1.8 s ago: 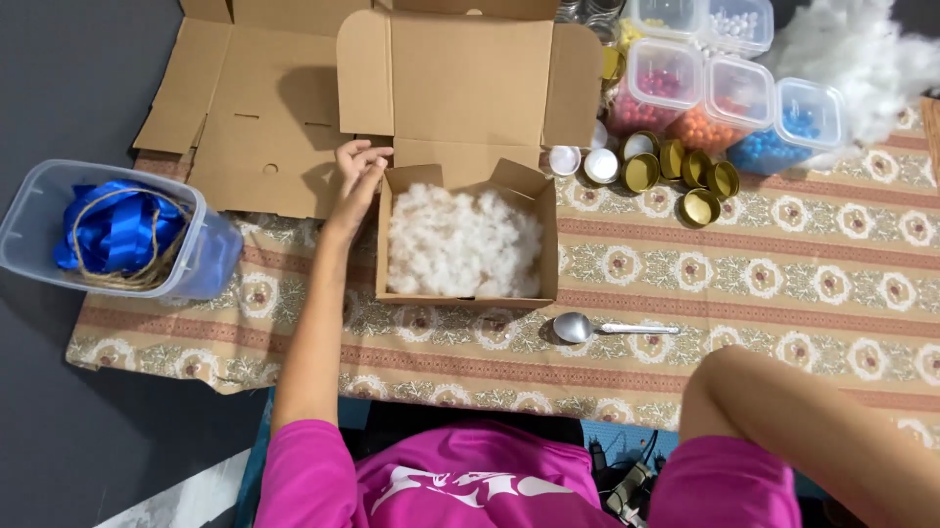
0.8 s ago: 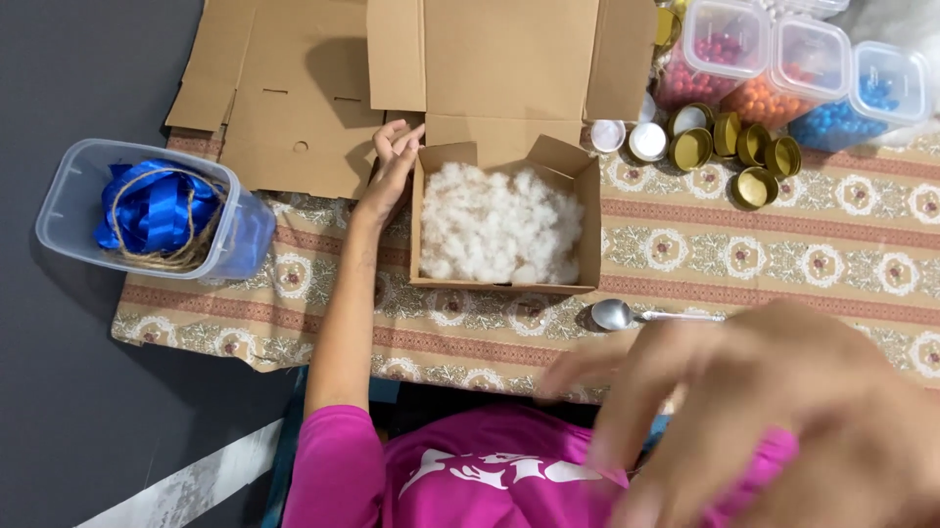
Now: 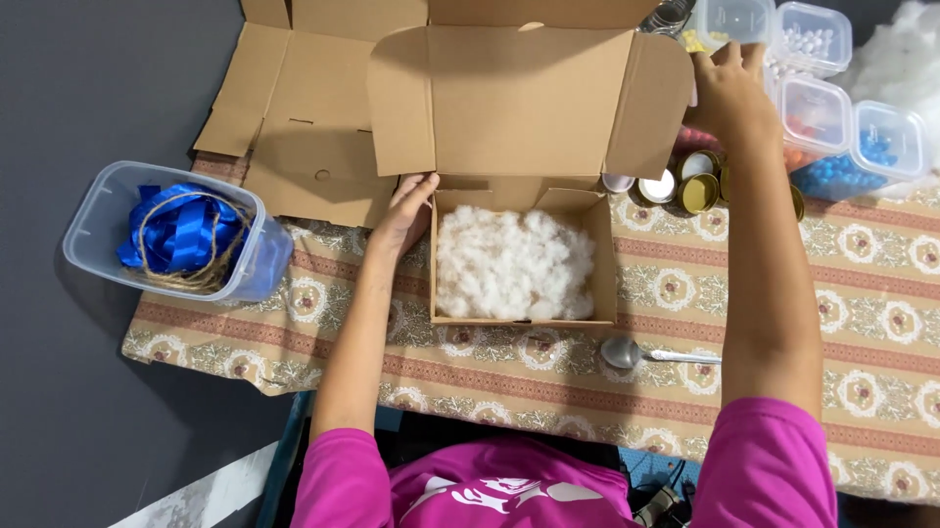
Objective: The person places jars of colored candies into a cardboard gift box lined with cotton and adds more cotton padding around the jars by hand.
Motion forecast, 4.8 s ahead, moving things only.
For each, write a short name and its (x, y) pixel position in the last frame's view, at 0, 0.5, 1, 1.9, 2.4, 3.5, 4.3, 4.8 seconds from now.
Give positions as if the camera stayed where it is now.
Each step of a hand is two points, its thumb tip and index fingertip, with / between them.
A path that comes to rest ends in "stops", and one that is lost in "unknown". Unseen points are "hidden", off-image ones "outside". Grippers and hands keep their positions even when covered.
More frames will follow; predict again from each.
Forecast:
jar of white candies: (693, 81) (681, 71) (670, 68) (475, 257) (471, 254) (462, 287) stops
right hand: (679, 115)/(698, 65) (662, 96)/(695, 57) (711, 50)/(702, 29) (511, 274)/(458, 247) (488, 276)/(462, 229) (461, 264)/(488, 259) (510, 228)/(448, 239) (493, 269)/(459, 244)

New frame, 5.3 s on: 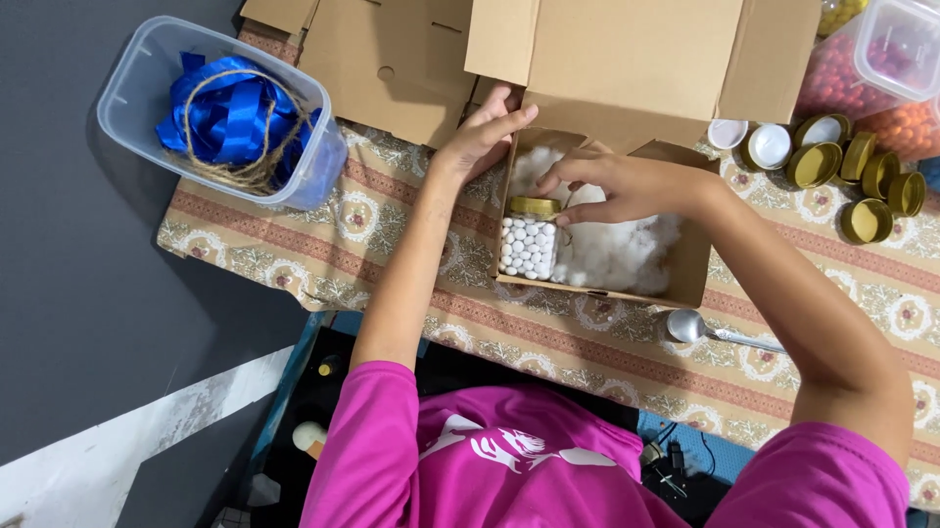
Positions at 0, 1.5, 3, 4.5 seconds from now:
cardboard gift box with hinged lid: (609, 182) (609, 185) (608, 187) (614, 216)
left hand: (534, 116)/(507, 86) (535, 116)/(505, 86) (535, 117)/(503, 89) (474, 105)/(520, 131)
right hand: (565, 223)/(539, 197) (524, 208)/(523, 196) (535, 197)/(523, 192) (751, 35)/outside

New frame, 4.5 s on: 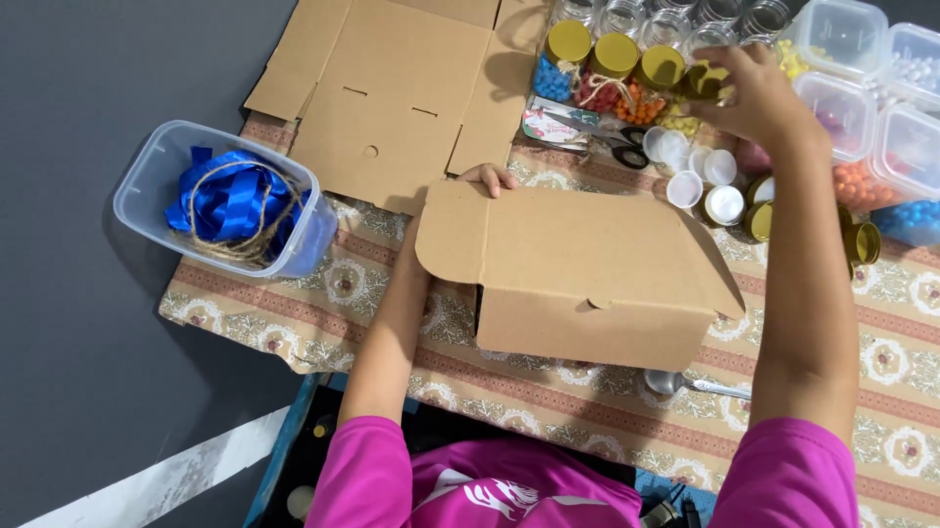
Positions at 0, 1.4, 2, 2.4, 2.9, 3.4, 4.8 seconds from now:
cardboard gift box with hinged lid: (580, 271) (575, 234) (577, 235) (577, 236) (576, 235) (578, 256) (575, 231)
jar of yellow candies: (693, 97) (569, 307) (561, 295) (565, 305) (567, 305) stops
left hand: (447, 179)/(491, 198) (476, 149)/(476, 145) (479, 150)/(478, 144) (478, 152)/(477, 145) (478, 152)/(477, 147) (464, 167)/(456, 164) (471, 141)/(493, 153)
right hand: (690, 110)/(701, 58) (588, 259)/(559, 240) (565, 258)/(558, 258) (559, 269)/(555, 264) (556, 270)/(562, 259) (894, 138)/(810, 135) unknown

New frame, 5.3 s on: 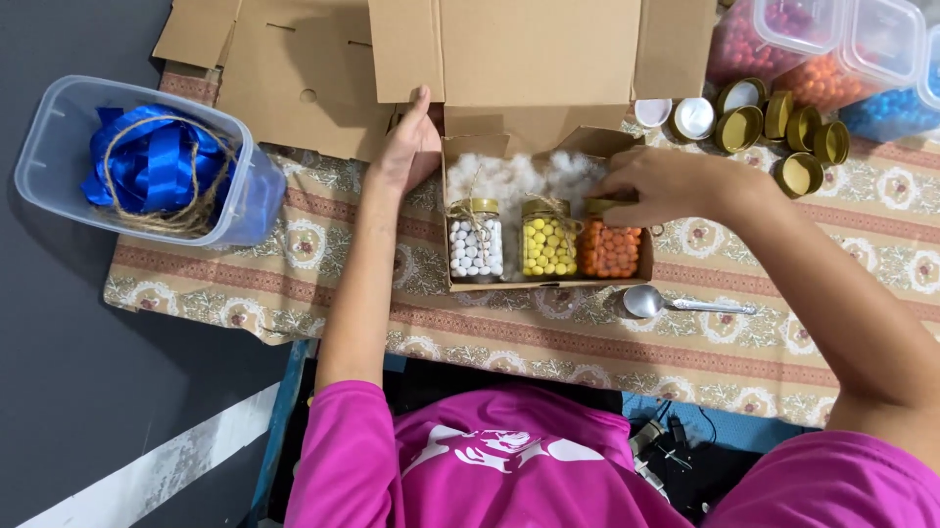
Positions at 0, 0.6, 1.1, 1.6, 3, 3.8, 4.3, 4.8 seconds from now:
cardboard gift box with hinged lid: (546, 176) (545, 178) (546, 177) (545, 178) (555, 199) (549, 197) (555, 193) (551, 160)
jar of yellow candies: (549, 239) (549, 239) (532, 232) (531, 241) stops
jar of orange candies: (609, 241) (588, 247) stops
jar of red candies: outside outside outside outside outside outside outside (789, 95)
left hand: (425, 92)/(423, 88) (425, 91)/(424, 88) (426, 93)/(424, 88) (426, 92)/(423, 90) (419, 130)/(450, 117) (386, 122)/(451, 116) (449, 119)/(456, 112) (438, 90)/(449, 87)
right hand: (599, 216)/(590, 193) (557, 278)/(522, 197) (543, 272)/(522, 195) (551, 267)/(519, 204) (882, 42)/(878, 30) outside outside (768, 184)/(745, 72)

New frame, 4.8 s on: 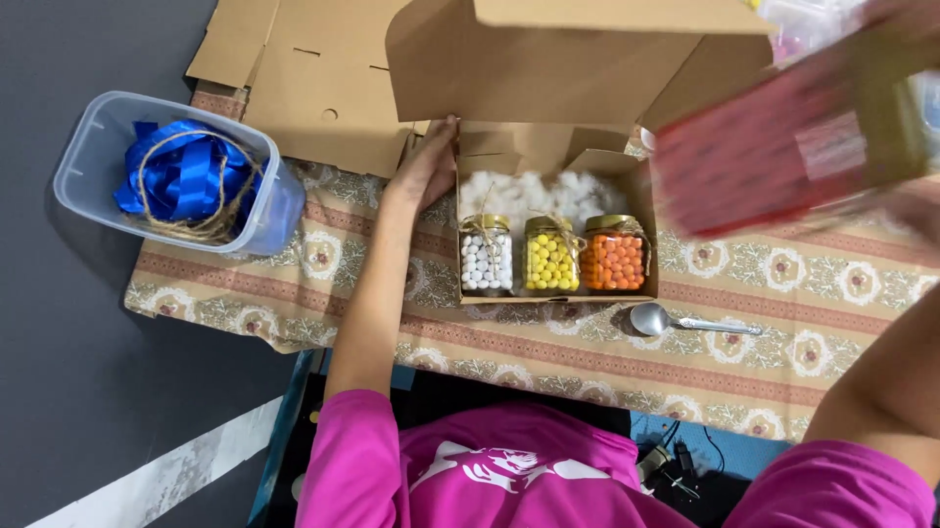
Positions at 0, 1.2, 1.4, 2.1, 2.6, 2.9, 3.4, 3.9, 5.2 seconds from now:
cardboard gift box with hinged lid: (558, 188) (559, 196) (559, 196) (563, 194) (559, 200) (556, 201) (558, 200) (557, 210) (557, 240)
jar of red candies: (786, 139) (488, 200) (491, 207) (479, 198) (483, 199) (480, 200) (485, 199) (477, 207) (477, 207)
left hand: (451, 120)/(462, 118) (463, 130)/(457, 128) (458, 126)/(443, 122) (448, 136)/(448, 130) (448, 119)/(460, 131) (451, 118)/(455, 135) (455, 131)/(453, 130) (446, 145)/(453, 143) (455, 165)/(474, 153)
right hand: (768, 220)/(743, 118) (503, 239)/(482, 175) (522, 240)/(487, 183) (516, 214)/(485, 186) (515, 237)/(508, 227) (516, 238)/(502, 231) (531, 236)/(521, 228) (818, 35)/(797, 13) unknown

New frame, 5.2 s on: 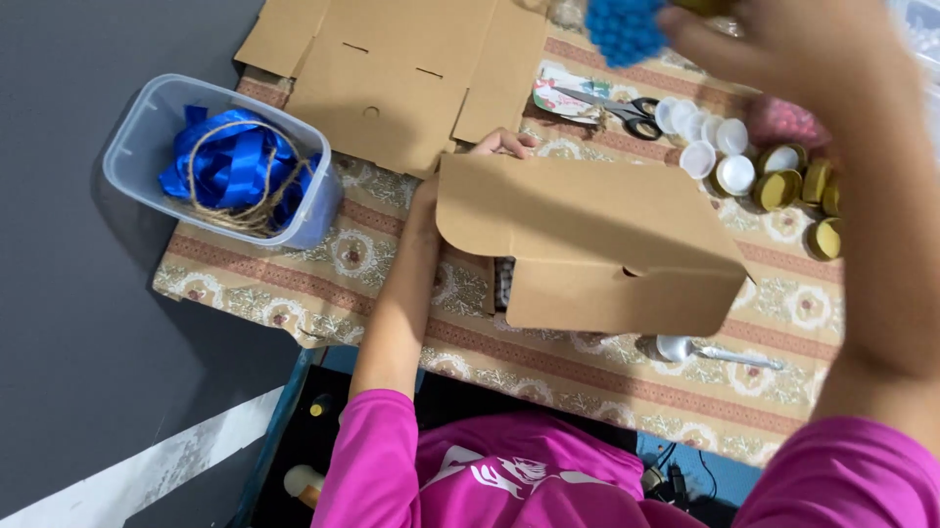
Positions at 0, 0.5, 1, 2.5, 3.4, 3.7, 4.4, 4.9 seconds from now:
cardboard gift box with hinged lid: (595, 249) (597, 209) (592, 210) (593, 215) (587, 208) (590, 203) (563, 204) (580, 201)
jar of blue candies: hidden (693, 222) (614, 211) (623, 214) stops
left hand: (501, 166)/(518, 157) (507, 128)/(505, 151) (488, 118)/(466, 156) (489, 125)/(499, 145) (513, 161)/(505, 160) (508, 157)/(489, 150) (466, 162)/(460, 131) (517, 160)/(470, 125)

